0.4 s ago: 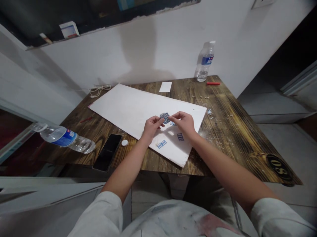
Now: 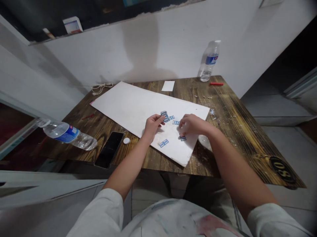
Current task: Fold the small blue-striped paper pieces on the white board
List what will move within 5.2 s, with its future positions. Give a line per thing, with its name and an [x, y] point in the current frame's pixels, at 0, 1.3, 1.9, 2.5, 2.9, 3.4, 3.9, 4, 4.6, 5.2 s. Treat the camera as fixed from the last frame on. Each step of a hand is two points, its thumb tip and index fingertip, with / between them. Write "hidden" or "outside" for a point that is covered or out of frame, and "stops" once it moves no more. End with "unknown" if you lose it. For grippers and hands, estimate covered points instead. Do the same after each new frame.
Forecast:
bunch of blue-striped paper pieces: [164, 117] [170, 120] [163, 114] [163, 115] [164, 116] [167, 117] [167, 117] [166, 117] [164, 116] [163, 115]
blue-striped paper piece: hidden hidden [186, 120] [187, 117] [179, 117] [178, 117] [186, 116] stops
right hand: [180, 133]/[179, 128] [179, 112]/[177, 113] [185, 121]/[186, 120] [186, 113]/[186, 116] [177, 113]/[180, 117] [179, 117]/[179, 116] [184, 118]/[185, 116] [183, 120]/[185, 119] [166, 145]/[163, 141] [165, 140]/[166, 140]

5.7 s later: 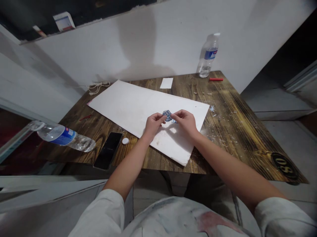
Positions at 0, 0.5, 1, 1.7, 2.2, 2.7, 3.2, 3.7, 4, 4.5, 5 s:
bunch of blue-striped paper pieces: [167, 115] [164, 114] [165, 115] [168, 116] [165, 114] [165, 114] [167, 116] [164, 117] [163, 118] [163, 118] [168, 122]
blue-striped paper piece: hidden hidden hidden hidden [185, 113] [185, 113] [169, 117] hidden hidden hidden hidden
blue-striped paper piece: hidden hidden hidden hidden hidden hidden hidden hidden [184, 120] [173, 118] [171, 123]
left hand: [167, 116]/[164, 119] [165, 115]/[163, 116] [165, 115]/[162, 117] [169, 117]/[165, 119] [165, 115]/[163, 116] [166, 115]/[163, 117] [167, 116]/[164, 119] [165, 116]/[163, 118] [163, 117]/[161, 118] [164, 118]/[162, 119] [170, 125]/[165, 124]
right hand: [171, 115]/[173, 117] [175, 120]/[176, 118] [172, 117]/[175, 118] [170, 114]/[172, 117] [185, 117]/[188, 114] [186, 112]/[187, 115] [172, 117]/[170, 118] [176, 113]/[174, 113] [182, 121]/[185, 118] [172, 116]/[174, 119] [168, 123]/[172, 124]

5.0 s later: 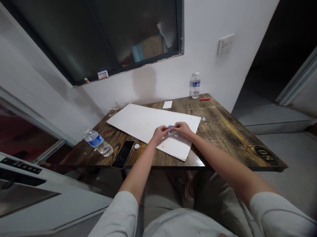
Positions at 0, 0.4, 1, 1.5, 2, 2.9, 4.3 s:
bunch of blue-striped paper pieces: [170, 128] [167, 127] [161, 125] [162, 125] [167, 126] [163, 125] [163, 125]
left hand: [172, 130]/[168, 131] [168, 128]/[166, 129] [162, 125]/[160, 126] [163, 125]/[161, 126] [167, 127]/[165, 129] [163, 124]/[162, 125] [164, 125]/[162, 126]
right hand: [170, 129]/[174, 130] [172, 127]/[173, 125] [175, 130]/[173, 128] [175, 129]/[174, 129] [169, 127]/[168, 128] [175, 129]/[171, 124] [172, 130]/[171, 132]

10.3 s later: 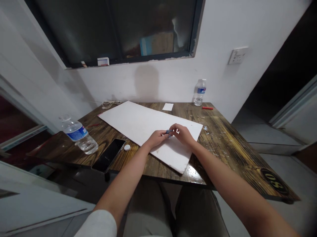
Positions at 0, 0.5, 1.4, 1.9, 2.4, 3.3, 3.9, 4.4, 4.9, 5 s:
left hand: [170, 135]/[173, 135] [171, 132]/[170, 133] [170, 131]/[168, 132] [169, 130]/[167, 132] [170, 131]/[168, 132] [170, 130]/[169, 132] [169, 130]/[169, 131] [169, 129]/[171, 130] [167, 127]/[167, 129] [167, 127]/[167, 129]

